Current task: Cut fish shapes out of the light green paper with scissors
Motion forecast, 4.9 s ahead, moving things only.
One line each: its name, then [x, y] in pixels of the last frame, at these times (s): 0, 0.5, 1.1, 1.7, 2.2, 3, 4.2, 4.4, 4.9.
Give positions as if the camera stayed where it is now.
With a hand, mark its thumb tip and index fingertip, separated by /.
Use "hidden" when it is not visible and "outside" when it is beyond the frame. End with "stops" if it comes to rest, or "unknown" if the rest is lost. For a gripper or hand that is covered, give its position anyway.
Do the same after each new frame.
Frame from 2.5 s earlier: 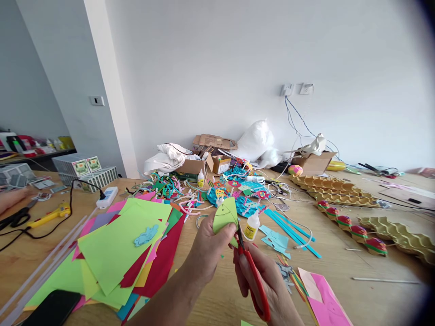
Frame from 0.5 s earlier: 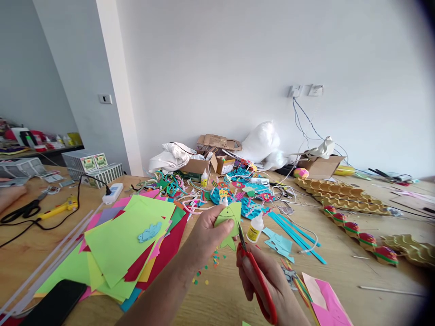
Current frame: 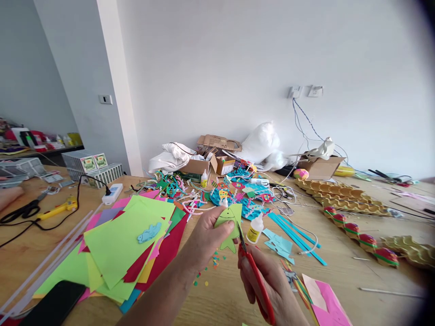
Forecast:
light green paper fish: [230, 224] [230, 223] [233, 226] [232, 227] [232, 229] [233, 230] [234, 233] [234, 233] [234, 237]

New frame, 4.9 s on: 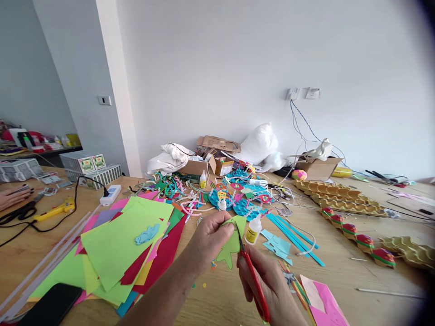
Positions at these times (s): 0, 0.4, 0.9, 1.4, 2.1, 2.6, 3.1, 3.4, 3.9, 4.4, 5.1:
red-handled scissors: [251, 269] [251, 269] [252, 270] [252, 271] [251, 270] [251, 270] [251, 272] [250, 272] [266, 291] [286, 315] outside
light green paper fish: [231, 238] [231, 238] [231, 240] [231, 242] [230, 243] [229, 245] [223, 247] [221, 247] [229, 261] [249, 283] [234, 293]
left hand: [234, 223]/[230, 236] [234, 224]/[232, 236] [233, 226]/[233, 237] [235, 226]/[233, 237] [233, 225]/[228, 237] [235, 228]/[225, 239] [231, 230]/[227, 241] [230, 231]/[229, 243] [242, 245]/[234, 253] [267, 270]/[259, 278] [249, 282]/[245, 289]
right hand: [235, 254]/[244, 277] [234, 252]/[243, 275] [235, 255]/[242, 278] [236, 253]/[246, 277] [236, 255]/[242, 279] [237, 255]/[245, 280] [234, 255]/[243, 281] [234, 258]/[239, 283] [250, 272]/[253, 299] [269, 294]/outside [256, 306]/outside

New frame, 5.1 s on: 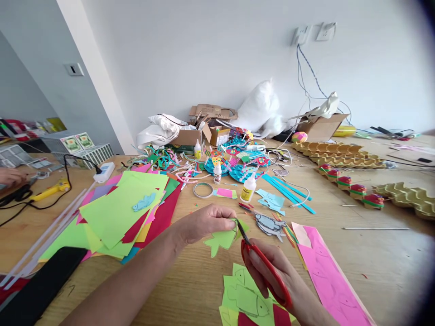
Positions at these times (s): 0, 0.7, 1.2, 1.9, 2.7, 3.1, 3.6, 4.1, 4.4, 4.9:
red-handled scissors: [262, 262] [260, 263] [253, 267] [275, 240] [276, 238] [276, 238] [266, 251] [265, 255] stops
light green paper fish: [223, 237] [217, 239] [210, 242] [246, 237] [245, 237] [248, 240] [237, 226] [237, 228] stops
left hand: [238, 226]/[234, 233] [233, 231]/[228, 237] [225, 237]/[216, 240] [255, 220]/[248, 225] [253, 226]/[244, 230] [256, 230]/[247, 233] [244, 216]/[236, 221] [243, 218]/[235, 223] stops
right hand: [244, 245]/[253, 272] [244, 252]/[254, 276] [241, 256]/[253, 280] [251, 239]/[258, 236] [254, 234]/[260, 236] [253, 236]/[260, 235] [253, 239]/[258, 254] [247, 241]/[258, 258] [246, 243]/[256, 262] [245, 241]/[255, 263]

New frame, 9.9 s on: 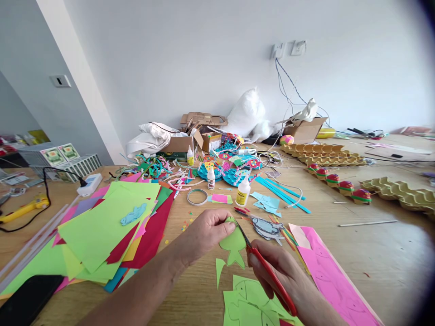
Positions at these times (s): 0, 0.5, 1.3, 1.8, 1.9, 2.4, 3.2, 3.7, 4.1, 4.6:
red-handled scissors: [263, 264] [263, 264] [261, 264] [261, 265] [261, 265] [260, 266] [262, 250] [284, 237] [277, 241] [276, 241]
light green paper fish: [232, 240] [231, 242] [233, 242] [230, 244] [229, 245] [231, 247] [235, 239] [248, 246] [248, 237] [244, 234]
left hand: [241, 224]/[232, 235] [241, 224]/[232, 235] [243, 225]/[234, 238] [237, 229]/[229, 238] [237, 230]/[229, 239] [238, 233]/[230, 241] [240, 230]/[237, 235] [246, 243]/[241, 241] [243, 238]/[237, 238] [248, 241]/[249, 243]
right hand: [242, 251]/[257, 273] [242, 252]/[258, 275] [241, 251]/[259, 274] [241, 253]/[257, 275] [241, 253]/[257, 275] [241, 254]/[257, 276] [241, 255]/[246, 248] [258, 235]/[268, 232] [254, 239]/[262, 234] [252, 239]/[260, 233]

